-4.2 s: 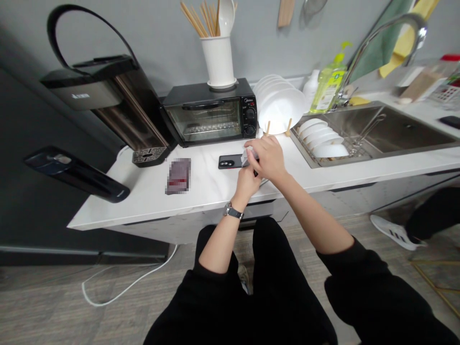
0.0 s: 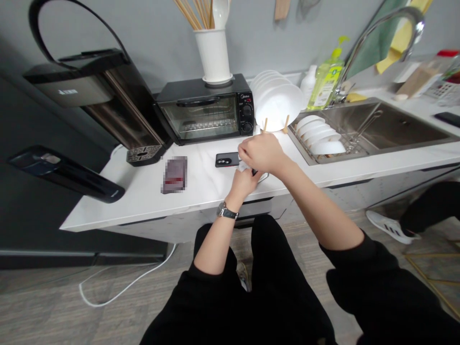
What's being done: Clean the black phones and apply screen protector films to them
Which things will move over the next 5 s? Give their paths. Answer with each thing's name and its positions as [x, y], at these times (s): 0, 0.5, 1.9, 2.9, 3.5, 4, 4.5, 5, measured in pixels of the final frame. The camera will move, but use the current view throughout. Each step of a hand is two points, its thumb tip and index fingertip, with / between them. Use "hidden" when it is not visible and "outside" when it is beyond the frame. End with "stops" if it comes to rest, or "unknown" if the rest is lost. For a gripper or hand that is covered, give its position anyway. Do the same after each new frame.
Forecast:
white cleaning wipe: [243, 164] [257, 149] [274, 157] [265, 164] [237, 182] [268, 163] [261, 177] [237, 180]
left hand: [262, 170]/[259, 168] [263, 168]/[260, 170] [263, 180]/[261, 167] [252, 189]/[249, 165] [241, 188]/[240, 159] [249, 191]/[242, 159] [249, 191]/[244, 160] [244, 188]/[240, 159]
right hand: [242, 147]/[246, 155] [262, 134]/[262, 147] [282, 148]/[272, 154] [261, 177]/[263, 164] [232, 194]/[229, 182] [256, 176]/[262, 164] [259, 187]/[257, 173] [233, 193]/[232, 179]

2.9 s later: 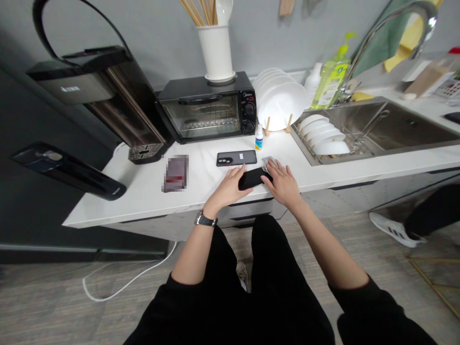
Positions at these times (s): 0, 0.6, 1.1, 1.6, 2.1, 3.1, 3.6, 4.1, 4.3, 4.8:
white cleaning wipe: [267, 163] [239, 181] [271, 162] [264, 176] [239, 180] [269, 172] [245, 180] [251, 172] [245, 179] [250, 173]
left hand: [253, 189]/[251, 164] [243, 187]/[242, 158] [251, 190]/[244, 158] [251, 191]/[246, 159] [246, 187]/[242, 158] [252, 191]/[242, 157] [246, 188]/[242, 159] [247, 188]/[244, 160] stops
right hand: [263, 177]/[265, 164] [233, 193]/[231, 181] [258, 175]/[264, 163] [261, 187]/[259, 173] [234, 193]/[234, 178] [266, 181]/[266, 169] [237, 195]/[237, 180] [241, 179]/[246, 168] [238, 194]/[239, 179] [239, 181]/[249, 168]

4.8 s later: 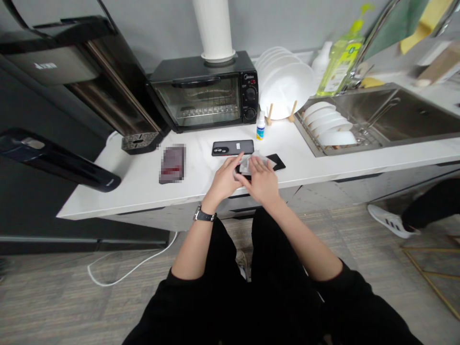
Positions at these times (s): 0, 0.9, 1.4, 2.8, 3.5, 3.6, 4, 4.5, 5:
white cleaning wipe: [250, 165] [240, 174] [259, 159] [251, 167] [241, 172] [243, 172] [267, 166] [263, 168] [241, 174]
right hand: [239, 173]/[248, 159] [231, 187]/[234, 173] [245, 169]/[253, 158] [242, 180]/[249, 163] [232, 190]/[238, 168] [236, 192]/[239, 171] [257, 179]/[264, 158] [258, 185]/[259, 163] [232, 189]/[236, 170]

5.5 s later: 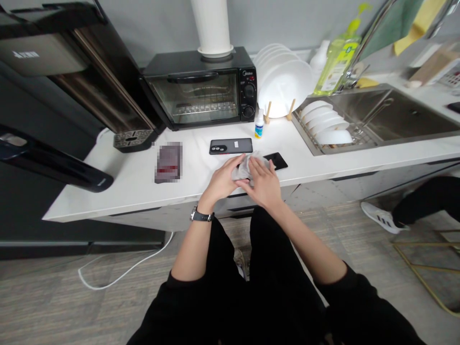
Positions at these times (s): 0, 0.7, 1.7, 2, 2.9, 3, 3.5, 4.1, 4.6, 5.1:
black phone with glossy screen: [266, 164] [266, 163] [266, 161] [256, 168] [266, 163] [266, 163] [260, 166] [265, 163] [264, 163] [258, 165]
white cleaning wipe: [247, 168] [247, 167] [250, 168] [268, 164] [247, 171] [244, 171] [262, 161] [244, 170] [246, 172] [262, 163]
right hand: [238, 180]/[247, 161] [240, 179]/[249, 161] [252, 182]/[247, 168] [264, 174]/[262, 161] [243, 185]/[242, 170] [240, 183]/[240, 169] [250, 174]/[257, 157] [237, 188]/[238, 173] [237, 191]/[238, 174] [249, 179]/[256, 161]

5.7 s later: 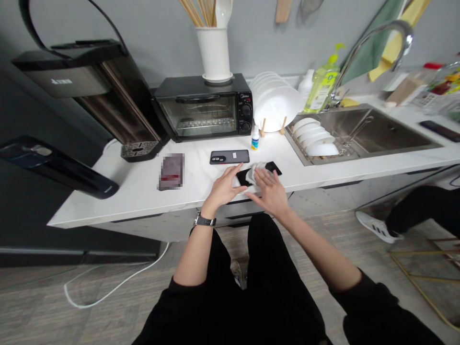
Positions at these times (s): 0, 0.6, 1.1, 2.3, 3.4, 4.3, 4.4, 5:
white cleaning wipe: [255, 173] [249, 175] [248, 181] [239, 176] [266, 171] [266, 171] [267, 173] [256, 177]
left hand: [246, 186]/[245, 162] [245, 187]/[245, 163] [243, 187]/[248, 169] [249, 194]/[245, 172] [280, 188]/[277, 173] [280, 189]/[279, 174] [276, 186]/[275, 172] [268, 193]/[266, 177]
right hand: [246, 192]/[252, 172] [241, 193]/[247, 174] [258, 171]/[252, 163] [261, 183]/[262, 155] [267, 181]/[261, 156] [268, 182]/[260, 157] [266, 183]/[260, 157] [263, 183]/[259, 158]

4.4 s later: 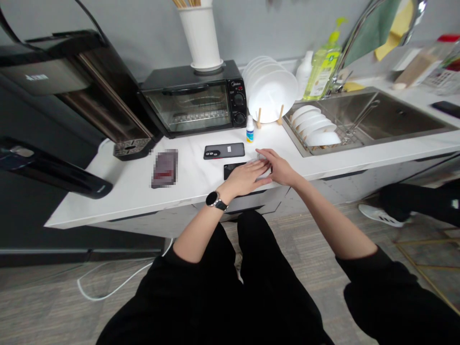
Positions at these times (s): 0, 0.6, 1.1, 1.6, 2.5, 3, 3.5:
white cleaning wipe: [261, 167] [249, 172] [240, 167] [259, 165] [248, 174] [253, 165] [206, 169]
left hand: [271, 180]/[270, 165] [262, 188]/[261, 171] [249, 181]/[246, 165] [274, 181]/[270, 167] [253, 188]/[253, 173] [260, 179]/[260, 167] [209, 173]/[208, 166]

